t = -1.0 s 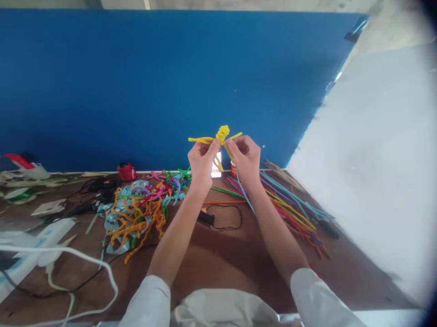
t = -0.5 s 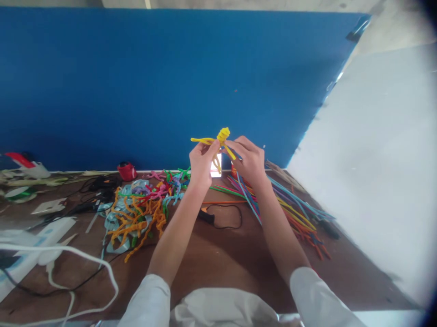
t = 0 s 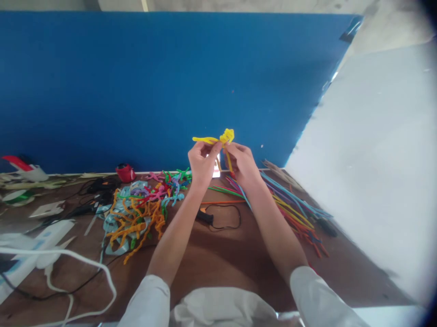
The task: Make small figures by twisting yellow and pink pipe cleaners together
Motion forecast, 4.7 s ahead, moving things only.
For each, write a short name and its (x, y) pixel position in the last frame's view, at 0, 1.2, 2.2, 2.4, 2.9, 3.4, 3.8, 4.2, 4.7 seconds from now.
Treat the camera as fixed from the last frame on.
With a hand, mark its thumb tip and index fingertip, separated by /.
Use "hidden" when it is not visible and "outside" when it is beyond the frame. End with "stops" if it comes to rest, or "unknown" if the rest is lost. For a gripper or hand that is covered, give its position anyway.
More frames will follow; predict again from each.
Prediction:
yellow pipe cleaner figure: (223, 144) (220, 142) (216, 142) (214, 142) (213, 141) (216, 144) (217, 144) (219, 145) (213, 142)
left hand: (222, 142)/(218, 144) (218, 139)/(215, 142) (215, 140)/(211, 143) (214, 139)/(210, 143) (213, 138)/(209, 143) (213, 141)/(212, 144) (216, 141)/(212, 146) (218, 142)/(214, 146) (212, 138)/(208, 144)
right hand: (224, 141)/(226, 154) (226, 137)/(227, 156) (224, 148)/(221, 146) (223, 143)/(223, 153) (224, 142)/(223, 150) (226, 152)/(221, 144) (231, 151)/(218, 145) (228, 148)/(222, 148) (219, 141)/(221, 155)

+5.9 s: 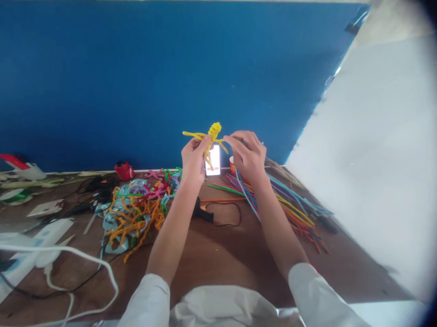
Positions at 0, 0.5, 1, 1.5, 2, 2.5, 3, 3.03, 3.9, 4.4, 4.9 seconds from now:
right hand: (233, 146)/(220, 140) (226, 149)/(219, 144) (225, 139)/(226, 152) (226, 140)/(227, 148) (231, 145)/(231, 134) (229, 149)/(224, 142) (236, 145)/(223, 136) (234, 145)/(223, 136) (228, 140)/(229, 155) (229, 135)/(229, 141) (227, 144)/(225, 137)

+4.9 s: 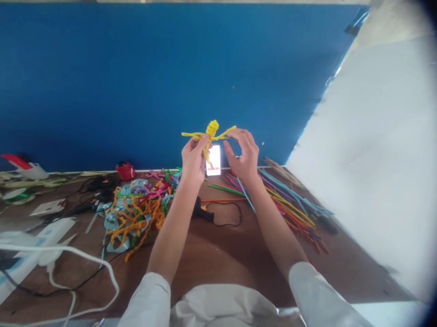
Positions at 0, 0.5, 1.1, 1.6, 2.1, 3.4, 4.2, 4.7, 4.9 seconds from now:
right hand: (227, 144)/(225, 137) (224, 147)/(218, 137) (226, 148)/(215, 134) (228, 146)/(219, 140) (224, 141)/(226, 154) (225, 148)/(222, 140) (237, 145)/(220, 142) (222, 145)/(222, 149) (222, 139)/(227, 150)

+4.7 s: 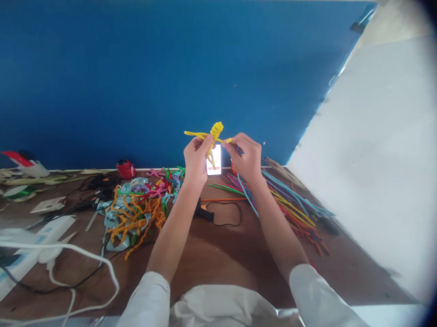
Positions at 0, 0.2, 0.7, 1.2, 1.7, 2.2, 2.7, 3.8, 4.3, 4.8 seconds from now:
left hand: (211, 136)/(208, 141) (214, 135)/(210, 140) (215, 135)/(212, 140) (211, 133)/(207, 140) (210, 133)/(206, 140) (209, 133)/(206, 140) (208, 134)/(206, 140) (209, 135)/(205, 142) (216, 138)/(213, 144) (221, 136)/(214, 139)
right hand: (224, 144)/(224, 148) (224, 138)/(229, 149) (228, 138)/(228, 140) (225, 145)/(218, 143) (227, 143)/(220, 148) (226, 148)/(216, 140) (227, 146)/(222, 139) (229, 146)/(223, 137) (230, 148)/(220, 147) (228, 138)/(231, 143)

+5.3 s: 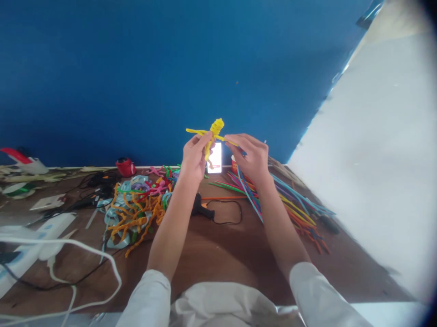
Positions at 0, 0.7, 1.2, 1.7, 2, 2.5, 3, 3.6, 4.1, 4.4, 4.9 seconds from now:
yellow pipe cleaner figure: (214, 135) (222, 134) (213, 137) (218, 136) (220, 138) (214, 134) (209, 138) (209, 140) (210, 140) (211, 141) (204, 137)
left hand: (211, 131)/(208, 139) (221, 132)/(214, 135) (210, 134)/(207, 141) (217, 133)/(213, 137) (220, 139)/(213, 139) (213, 132)/(206, 134) (224, 136)/(222, 139) (225, 140)/(221, 143) (226, 140)/(222, 144) (228, 142)/(223, 143) (220, 135)/(216, 141)
right hand: (229, 145)/(222, 141) (235, 136)/(238, 146) (226, 143)/(220, 139) (229, 139)/(226, 144) (224, 144)/(228, 151) (224, 139)/(226, 146) (231, 140)/(224, 140) (226, 140)/(228, 152) (225, 143)/(231, 153) (232, 134)/(229, 149) (232, 143)/(228, 143)

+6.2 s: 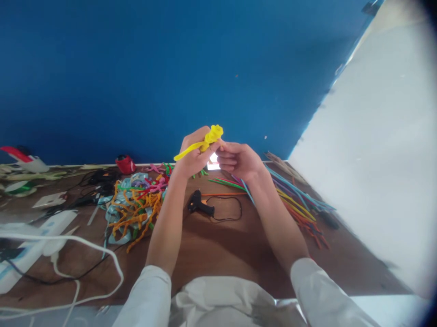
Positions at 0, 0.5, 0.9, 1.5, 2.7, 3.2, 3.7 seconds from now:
yellow pipe cleaner figure: (208, 143) (202, 133) (206, 134) (200, 134) (204, 133) (224, 129) (223, 128)
left hand: (222, 143)/(219, 148) (219, 130)/(216, 140) (225, 135)/(222, 141) (223, 136)/(218, 140) (224, 131)/(219, 134) (226, 135)/(225, 130) (223, 132)/(222, 126)
right hand: (220, 146)/(228, 151) (224, 139)/(223, 142) (228, 137)/(227, 144) (221, 134)/(225, 148) (227, 131)/(229, 141) (248, 121)/(247, 131) (238, 127)/(238, 134)

